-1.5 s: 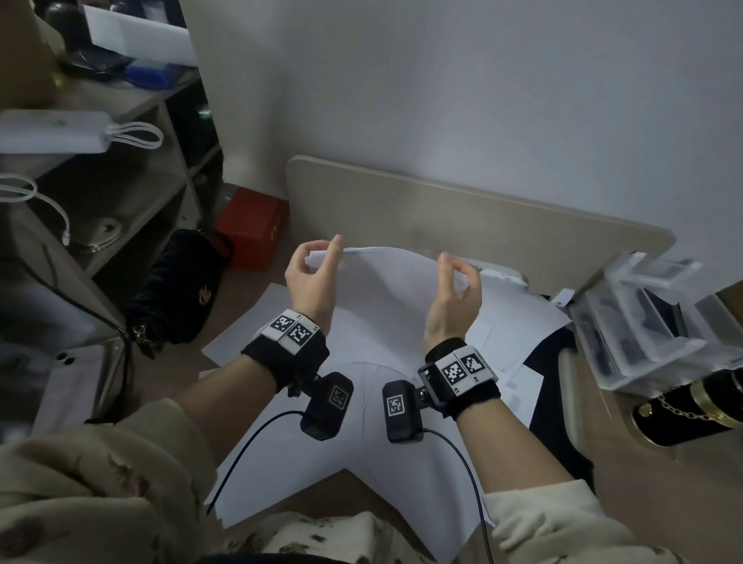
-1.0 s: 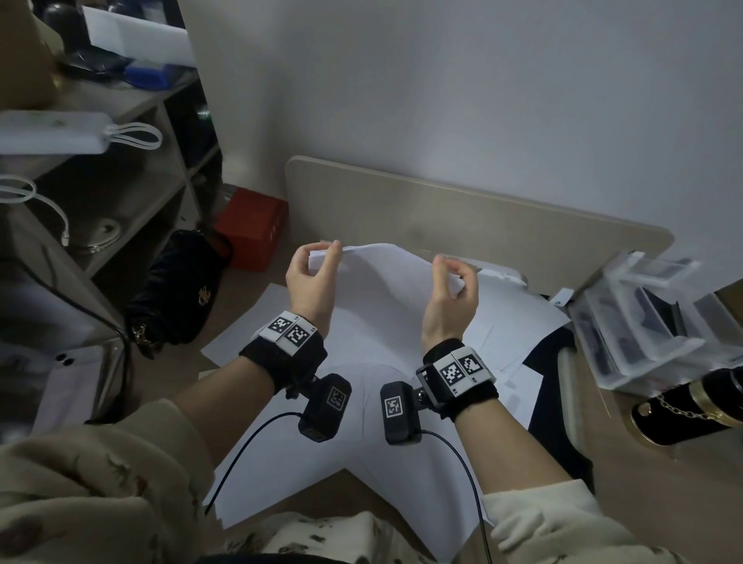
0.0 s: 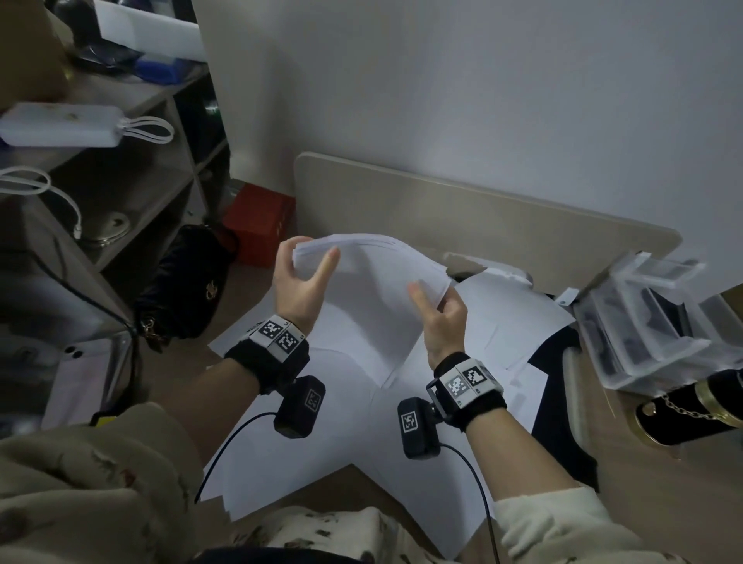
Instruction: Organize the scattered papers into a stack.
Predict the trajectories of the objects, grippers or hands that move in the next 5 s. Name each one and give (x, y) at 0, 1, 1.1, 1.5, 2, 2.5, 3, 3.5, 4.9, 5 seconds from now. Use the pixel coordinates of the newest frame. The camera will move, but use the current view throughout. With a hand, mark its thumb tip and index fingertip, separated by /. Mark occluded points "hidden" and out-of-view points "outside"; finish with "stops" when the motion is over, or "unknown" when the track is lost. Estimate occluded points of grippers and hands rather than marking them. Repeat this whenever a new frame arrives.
stack of white paper: (371, 300) (353, 297) (353, 296) (353, 297) (354, 293) (368, 290) (374, 288) (371, 283) (388, 314) (389, 310)
left hand: (337, 247)/(318, 241) (302, 220)/(291, 226) (308, 225)/(294, 227) (313, 230)/(290, 222) (324, 270)/(304, 248) (341, 285)/(332, 270) (349, 307)/(345, 291) (342, 302)/(338, 290) (365, 310)/(358, 291) (365, 308)/(357, 290)
right hand: (408, 283)/(414, 276) (409, 252)/(410, 255) (407, 252)/(409, 256) (406, 253)/(411, 254) (379, 298)/(389, 284) (396, 289)/(406, 277) (386, 315)/(396, 302) (388, 316)/(394, 312) (414, 319)/(421, 308) (412, 315)/(419, 304)

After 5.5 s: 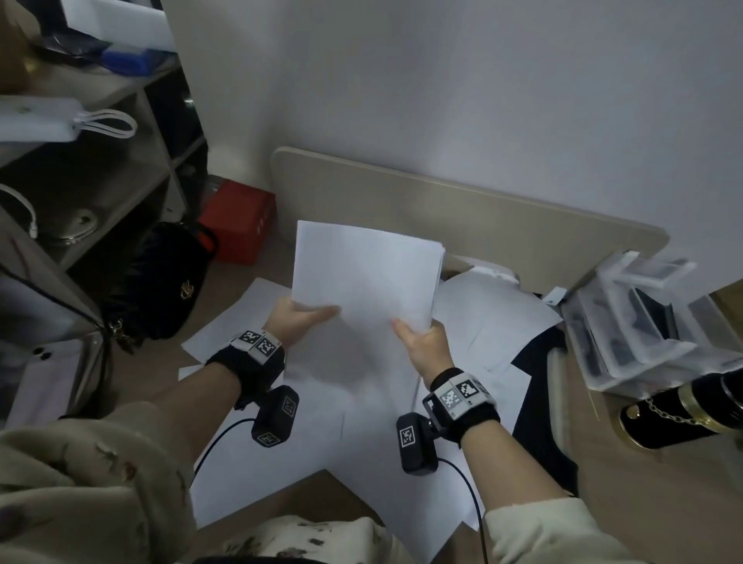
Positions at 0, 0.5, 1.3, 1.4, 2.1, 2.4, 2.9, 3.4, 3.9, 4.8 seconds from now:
stack of white paper: (362, 305) (335, 396) (336, 371) (341, 364) (328, 378) (327, 380) (325, 372) (333, 381) (310, 381) (339, 382)
few loose white sheets: (401, 471) (401, 471) (417, 409) (427, 396) (407, 367) (401, 359) (444, 331) (459, 274) (386, 370) (426, 320)
left hand: (338, 310)/(333, 305) (321, 359)/(307, 354) (317, 352)/(298, 351) (314, 344)/(299, 343) (301, 352)/(283, 351) (297, 353)/(279, 351) (297, 346)/(281, 347) (306, 350)/(293, 352) (309, 328)/(296, 346) (313, 355)/(300, 354)
right hand: (392, 320)/(394, 318) (420, 371)/(435, 359) (423, 393)/(430, 393) (437, 379)/(439, 382) (413, 372)/(419, 376) (399, 379)/(401, 382) (475, 342)/(476, 344) (477, 296)/(503, 316) (421, 387)/(437, 378) (443, 351)/(447, 378)

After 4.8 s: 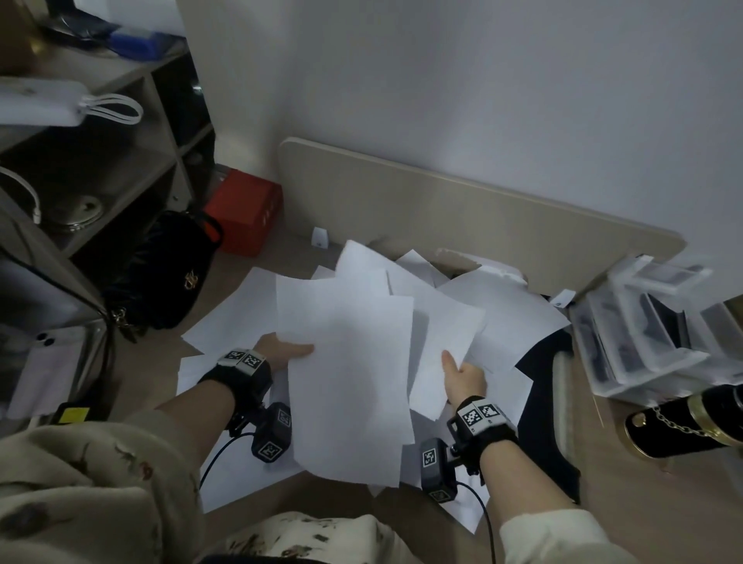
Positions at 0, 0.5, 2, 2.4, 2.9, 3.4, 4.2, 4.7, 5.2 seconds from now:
stack of white paper: (341, 378) (333, 379) (334, 377) (328, 386) (334, 392) (328, 392) (335, 395) (339, 389) (377, 336)
few loose white sheets: (432, 320) (451, 310) hidden hidden hidden hidden hidden hidden hidden
white paper sheet: hidden hidden (446, 363) (424, 339) (415, 326) (410, 319) (376, 356) (340, 371) hidden
left hand: (316, 350)/(303, 349) (305, 337)/(290, 344) (293, 346)/(282, 350) (290, 350)/(273, 350) (299, 371)/(299, 376) (294, 365)/(281, 359) (295, 337)/(287, 357) (312, 356)/(295, 353) (333, 337)/(337, 330)
right hand: (447, 351)/(451, 378) (477, 355)/(471, 359) (485, 388)/(495, 368) (427, 363)/(441, 359) (410, 364)/(413, 372) (442, 361)/(429, 355) (414, 406)/(415, 403) (376, 408)/(387, 436) (407, 349)/(427, 342)

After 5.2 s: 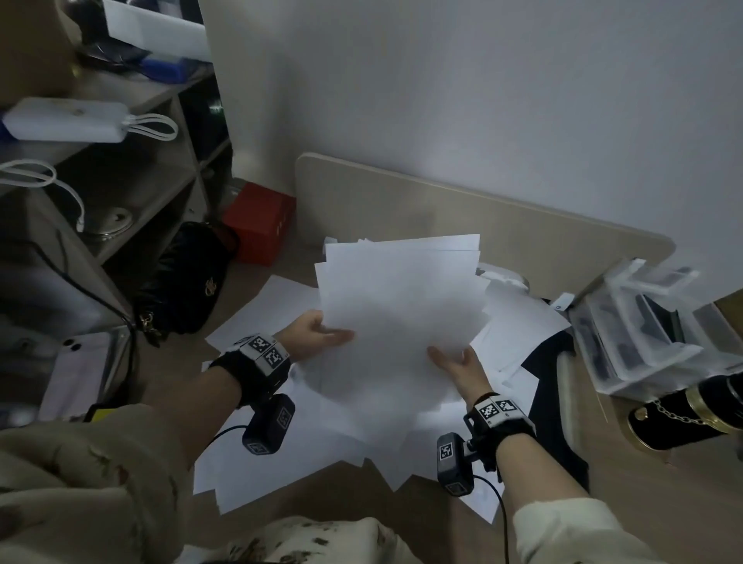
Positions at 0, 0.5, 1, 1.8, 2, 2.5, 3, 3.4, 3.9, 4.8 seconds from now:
stack of white paper: (395, 335) (388, 315) (374, 324) (373, 306) (373, 293) (368, 325) (370, 306) (369, 305) (367, 311) (374, 309)
left hand: (356, 335)/(358, 329) (347, 307)/(346, 305) (339, 304)/(334, 301) (334, 311)/(328, 297) (336, 302)/(330, 292) (336, 335)/(341, 314) (336, 311)/(333, 289) (342, 306)/(334, 281) (342, 317)/(334, 295) (348, 281)/(320, 257)
right hand: (423, 346)/(439, 342) (424, 342)/(432, 338) (415, 331)/(420, 325) (407, 318)/(417, 303) (408, 314)/(414, 304) (401, 336)/(403, 318) (395, 321)/(413, 295) (396, 311)/(412, 294) (397, 324)/(410, 309) (429, 255)/(455, 259)

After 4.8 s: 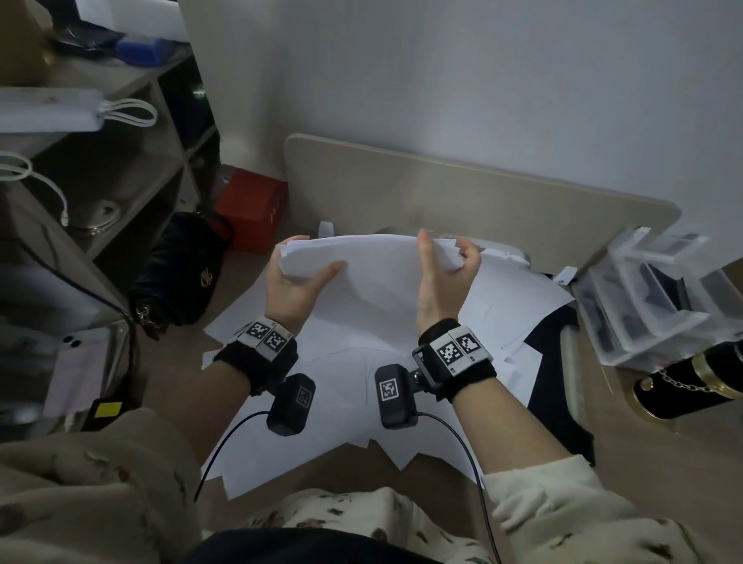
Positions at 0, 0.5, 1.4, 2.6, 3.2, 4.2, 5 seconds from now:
left hand: (341, 264)/(311, 241) (313, 230)/(313, 238) (344, 272)/(324, 247) (347, 316)/(342, 298) (339, 242)/(335, 240) (351, 308)/(342, 287) (348, 302)/(339, 291)
right hand: (424, 232)/(451, 236) (443, 241)/(449, 240) (416, 247)/(432, 243) (389, 337)/(393, 326) (424, 250)/(427, 244) (397, 320)/(404, 313) (393, 322)/(400, 314)

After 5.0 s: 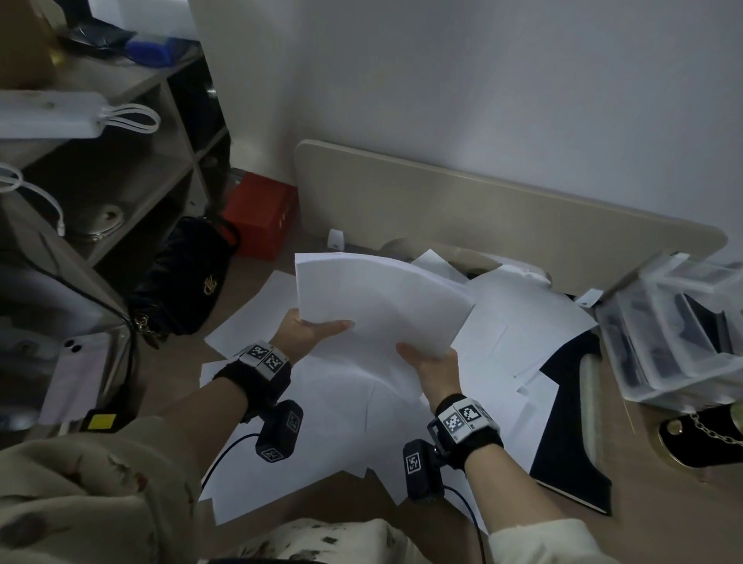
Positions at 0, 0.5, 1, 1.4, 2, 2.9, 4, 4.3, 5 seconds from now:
stack of white paper: (378, 316) (366, 317) (304, 347) (286, 362) (287, 363) (330, 368) (338, 399) (339, 407) (353, 402)
fanned bunch of white sheets: hidden hidden (430, 352) (430, 352) (430, 352) (445, 366) (423, 350) (405, 354) (437, 345)
left hand: (350, 324)/(342, 310) (344, 340)/(340, 332) (280, 351)/(266, 344) (252, 355)/(242, 353) (255, 355)/(247, 348) (300, 359)/(290, 352) (332, 338)/(324, 354) (331, 361)/(324, 360) (329, 399)/(331, 381)
right hand: (398, 347)/(406, 340) (390, 349)/(398, 347) (367, 375)/(369, 367) (376, 373)/(397, 364) (369, 380)/(370, 390) (470, 394)/(485, 388) (458, 366)/(457, 377) (457, 365)/(447, 394) (465, 374)/(458, 381)

